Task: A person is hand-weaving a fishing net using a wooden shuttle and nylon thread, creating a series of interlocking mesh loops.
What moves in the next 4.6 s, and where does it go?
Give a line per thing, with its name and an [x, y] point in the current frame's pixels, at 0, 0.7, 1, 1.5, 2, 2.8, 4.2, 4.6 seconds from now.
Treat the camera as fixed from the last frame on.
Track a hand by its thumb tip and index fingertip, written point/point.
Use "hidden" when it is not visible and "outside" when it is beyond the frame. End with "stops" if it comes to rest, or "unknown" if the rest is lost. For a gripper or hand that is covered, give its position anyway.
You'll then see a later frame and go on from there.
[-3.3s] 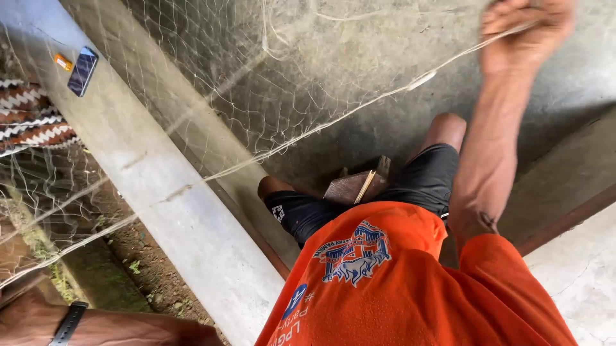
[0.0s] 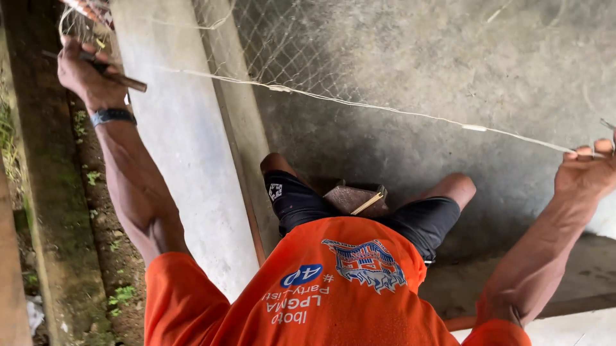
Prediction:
nylon fishing net: [298, 58] [334, 66] [393, 75] [506, 145] [419, 115] [350, 104] [324, 80] [348, 83]
small wooden-handled knife: [101, 69] [133, 69] [185, 70] [413, 154] [342, 147] [295, 141] [267, 150] [257, 136]
left hand: [71, 41]/[80, 44] [142, 50]/[158, 73] [178, 48]/[174, 38] [408, 112]/[438, 118] [342, 117]/[351, 117] [277, 115]/[285, 112] [253, 126]/[255, 120] [243, 110]/[242, 111]
right hand: outside outside outside/[600, 171] [506, 213]/[476, 202] [529, 167]/[510, 159] [402, 129]/[396, 120] [404, 121]/[404, 113] [402, 136]/[400, 129]

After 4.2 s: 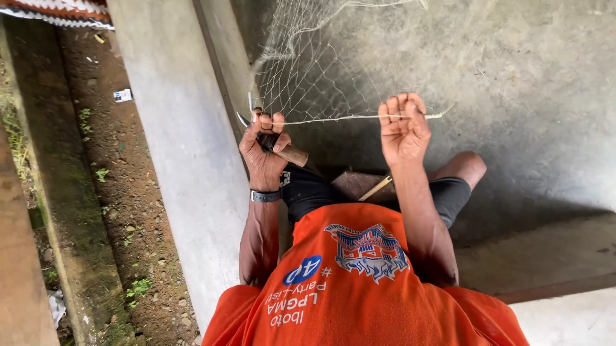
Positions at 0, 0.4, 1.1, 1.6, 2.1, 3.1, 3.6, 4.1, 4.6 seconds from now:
nylon fishing net: [327, 67] [352, 69] [333, 82] [382, 81] [425, 97] [393, 121] [399, 121] [393, 114] [391, 114]
small wooden-handled knife: [271, 143] [261, 129] [275, 141] [313, 143] [357, 147] [339, 159] [349, 161] [362, 153] [360, 161]
left hand: [256, 120]/[257, 112] [245, 103]/[245, 105] [270, 111]/[269, 114] [301, 103]/[319, 108] [367, 119]/[369, 116] [351, 132]/[349, 138] [348, 157]/[361, 162] [361, 152]/[364, 172] [360, 148]/[365, 176]
right hand: [412, 106]/[412, 98] [410, 123]/[408, 115] [415, 109]/[409, 98] [398, 133]/[407, 127] [438, 143]/[447, 138] [400, 161]/[399, 156] [386, 159]/[388, 154] [382, 157]/[385, 153] [381, 159]/[384, 156]

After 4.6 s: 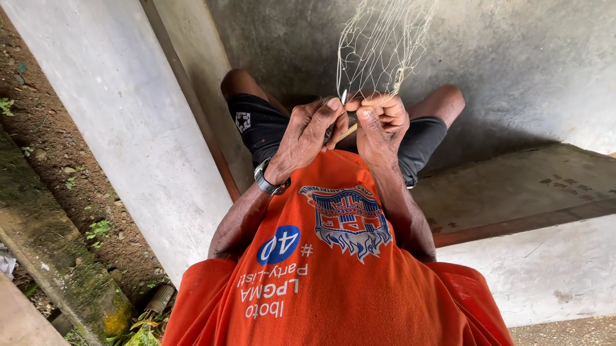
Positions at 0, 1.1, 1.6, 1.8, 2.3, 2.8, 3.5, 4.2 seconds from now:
nylon fishing net: [380, 48] [403, 68] [269, 21] [377, 21] [383, 45] [366, 51] [382, 74] [414, 107]
small wooden-handled knife: [337, 115] [276, 78] [247, 136] [351, 139] [340, 116] [325, 137] [331, 159] [337, 151]
left hand: [338, 99]/[342, 135] [275, 83]/[270, 83] [217, 95]/[215, 87] [333, 89]/[326, 92] [335, 75]/[334, 76] [328, 98]/[319, 89] [345, 112]/[335, 110] [335, 107]/[345, 109]
right hand: [361, 108]/[364, 103] [385, 124]/[384, 118] [317, 127]/[312, 115] [402, 86]/[401, 84] [408, 89]/[404, 83] [389, 102]/[390, 89] [392, 112]/[387, 111] [417, 141]/[419, 137]

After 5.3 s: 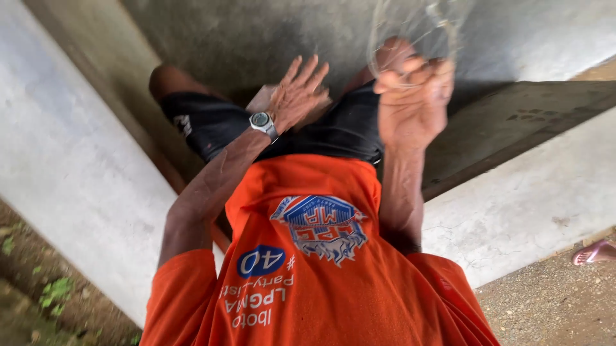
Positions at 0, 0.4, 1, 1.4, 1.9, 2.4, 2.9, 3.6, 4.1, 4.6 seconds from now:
nylon fishing net: [416, 34] [418, 16] [426, 42] [456, 43] [423, 16] [425, 13] [395, 23] [415, 36] [356, 49] [346, 43]
wooden netting shuttle: [302, 108] [302, 108] [308, 107] [320, 78] [376, 115] [368, 123] [280, 87] [382, 168] [338, 174] [406, 194]
left hand: [313, 100]/[319, 91] [309, 109]/[310, 109] [307, 114]/[311, 112] [316, 81]/[321, 83] [328, 86]/[345, 85] [340, 59]/[357, 31] outside [376, 112]/[378, 107] [323, 127]/[321, 126] [332, 119]/[339, 119]
right hand: [437, 80]/[436, 65] [438, 85]/[423, 81] [450, 94]/[438, 86] [476, 84]/[466, 79] [423, 90]/[418, 67] [392, 91]/[410, 89] [398, 86]/[406, 81] [391, 107]/[410, 109] [347, 115]/[362, 96] [330, 115]/[351, 101]

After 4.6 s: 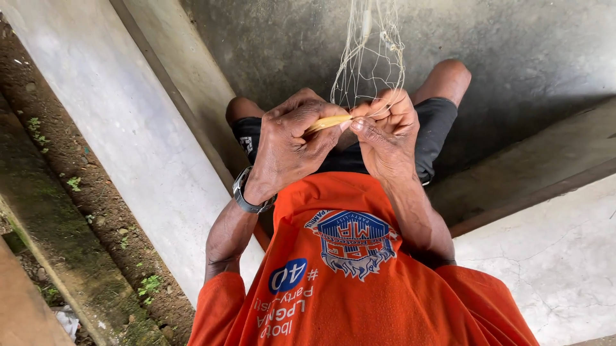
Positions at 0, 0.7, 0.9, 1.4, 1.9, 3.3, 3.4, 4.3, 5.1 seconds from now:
nylon fishing net: [369, 56] [370, 55] [377, 53] [385, 50] [380, 47] [393, 49] [399, 52] [415, 23] [397, 48]
wooden netting shuttle: [318, 125] [313, 129] [318, 119] [308, 106] [378, 190] [315, 260] [331, 242] [325, 79] [357, 121]
left hand: [343, 117]/[349, 116] [342, 118]/[344, 112] [342, 120]/[340, 92] [335, 112]/[351, 108] [396, 208]/[409, 221] [329, 256]/[326, 255] [332, 231]/[332, 227] [349, 61]/[367, 43] [393, 136]/[391, 138]
right hand: [356, 121]/[377, 108] [356, 119]/[377, 110] [360, 119]/[382, 111] [358, 118]/[384, 117] [363, 103]/[388, 101] [373, 112]/[398, 117] [377, 113]/[402, 117] [409, 111]/[423, 104] [385, 124]/[408, 127]

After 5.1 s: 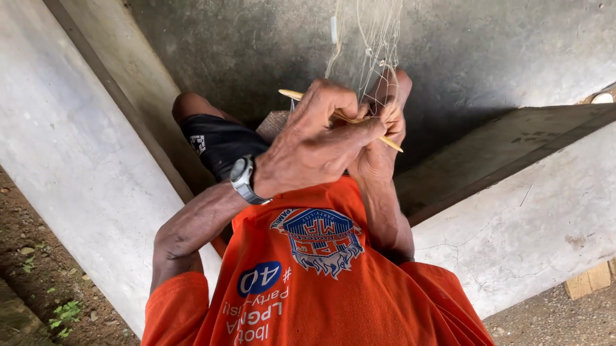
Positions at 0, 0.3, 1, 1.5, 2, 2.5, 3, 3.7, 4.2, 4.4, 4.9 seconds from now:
nylon fishing net: [371, 50] [380, 50] [406, 45] [402, 40] [371, 42] [386, 46] [378, 46] [347, 36] [378, 37] [390, 38] [393, 42]
wooden netting shuttle: [341, 116] [347, 218] [413, 240] [288, 111] [326, 110] [320, 232] [322, 164] [296, 105] [243, 106] [198, 148] [277, 182]
left hand: [374, 132]/[373, 134] [361, 239]/[368, 242] [418, 291]/[419, 280] [309, 115]/[334, 111] [354, 120]/[365, 115] [339, 244]/[338, 246] [332, 168]/[339, 164] [287, 82]/[297, 79] [241, 107]/[251, 93] [210, 162]/[221, 134] [263, 183]/[292, 164]
right hand: [358, 122]/[379, 126] [361, 97]/[382, 106] [392, 104]/[404, 107] [392, 101]/[398, 110] [371, 125]/[381, 121] [383, 95]/[388, 99] [401, 102]/[387, 101] [369, 97]/[359, 86] [390, 92]/[382, 87] [400, 90]/[391, 91] [407, 86]/[405, 84]

